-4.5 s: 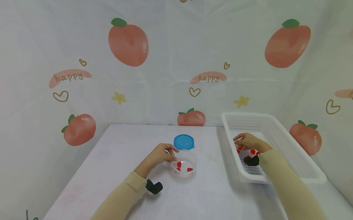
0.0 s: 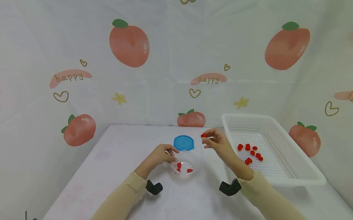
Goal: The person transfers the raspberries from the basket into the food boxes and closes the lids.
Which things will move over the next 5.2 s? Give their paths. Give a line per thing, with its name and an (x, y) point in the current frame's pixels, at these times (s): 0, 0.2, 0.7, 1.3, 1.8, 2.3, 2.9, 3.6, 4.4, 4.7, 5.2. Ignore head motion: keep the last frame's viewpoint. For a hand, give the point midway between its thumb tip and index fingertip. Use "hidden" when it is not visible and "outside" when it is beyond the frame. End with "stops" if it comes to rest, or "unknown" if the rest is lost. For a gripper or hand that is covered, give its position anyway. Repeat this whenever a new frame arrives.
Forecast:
red raspberry: (202, 136) (198, 142) (192, 153) (191, 157) (189, 158) (177, 167) stops
right hand: (202, 138) (197, 144) (191, 155) (188, 159) (188, 159) (188, 160) (188, 160) (189, 157) (211, 129) (222, 121) (236, 119)

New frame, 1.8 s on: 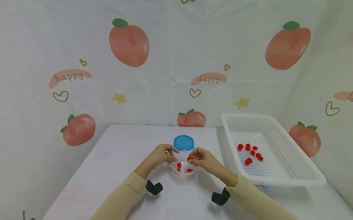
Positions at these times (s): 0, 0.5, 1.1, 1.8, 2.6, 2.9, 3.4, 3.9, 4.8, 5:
red raspberry: (189, 158) (177, 167) stops
right hand: (188, 159) (188, 160) (188, 160) (189, 157) (211, 129) (222, 121) (236, 119) (243, 126) (244, 152) (247, 157)

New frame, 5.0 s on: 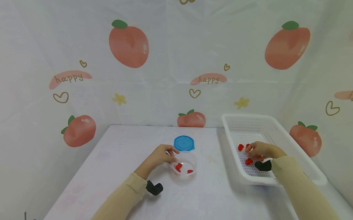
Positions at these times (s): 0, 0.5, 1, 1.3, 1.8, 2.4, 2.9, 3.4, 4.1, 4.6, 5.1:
red raspberry: (250, 160) (250, 160) (249, 160) (249, 157) (247, 145) (247, 128) (239, 120) (219, 127) (196, 150) (191, 157) (190, 160)
right hand: (247, 157) (249, 160) (250, 163) (249, 161) (247, 148) (247, 129) (238, 121) (218, 128) (193, 152) (188, 159) (187, 162)

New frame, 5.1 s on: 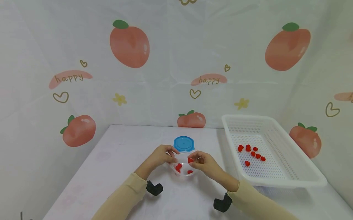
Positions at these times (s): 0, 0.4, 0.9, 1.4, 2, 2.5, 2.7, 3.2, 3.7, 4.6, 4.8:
red raspberry: (190, 160) (185, 174) stops
right hand: (187, 162) (187, 165) (188, 165) (186, 165) (189, 162) (204, 141) (214, 132) (235, 125) (242, 128) (239, 152) (242, 156)

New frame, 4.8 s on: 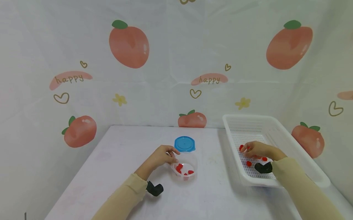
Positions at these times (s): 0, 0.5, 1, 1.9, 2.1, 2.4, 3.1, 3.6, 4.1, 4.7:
red raspberry: (249, 164) (249, 164) (249, 164) (245, 145) (246, 138) (247, 128) (235, 120) (214, 130) (198, 148) (193, 161)
right hand: (243, 157) (247, 164) (248, 166) (244, 148) (244, 138) (246, 128) (234, 120) (212, 132) (196, 149) (190, 162)

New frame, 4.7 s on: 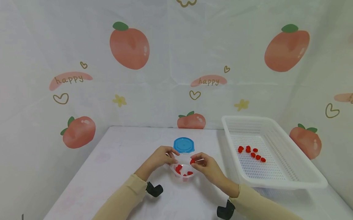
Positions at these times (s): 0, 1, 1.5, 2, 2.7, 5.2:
red raspberry: (192, 161) (185, 166) stops
right hand: (189, 163) (188, 168) (190, 163) (209, 139) (263, 125) unknown

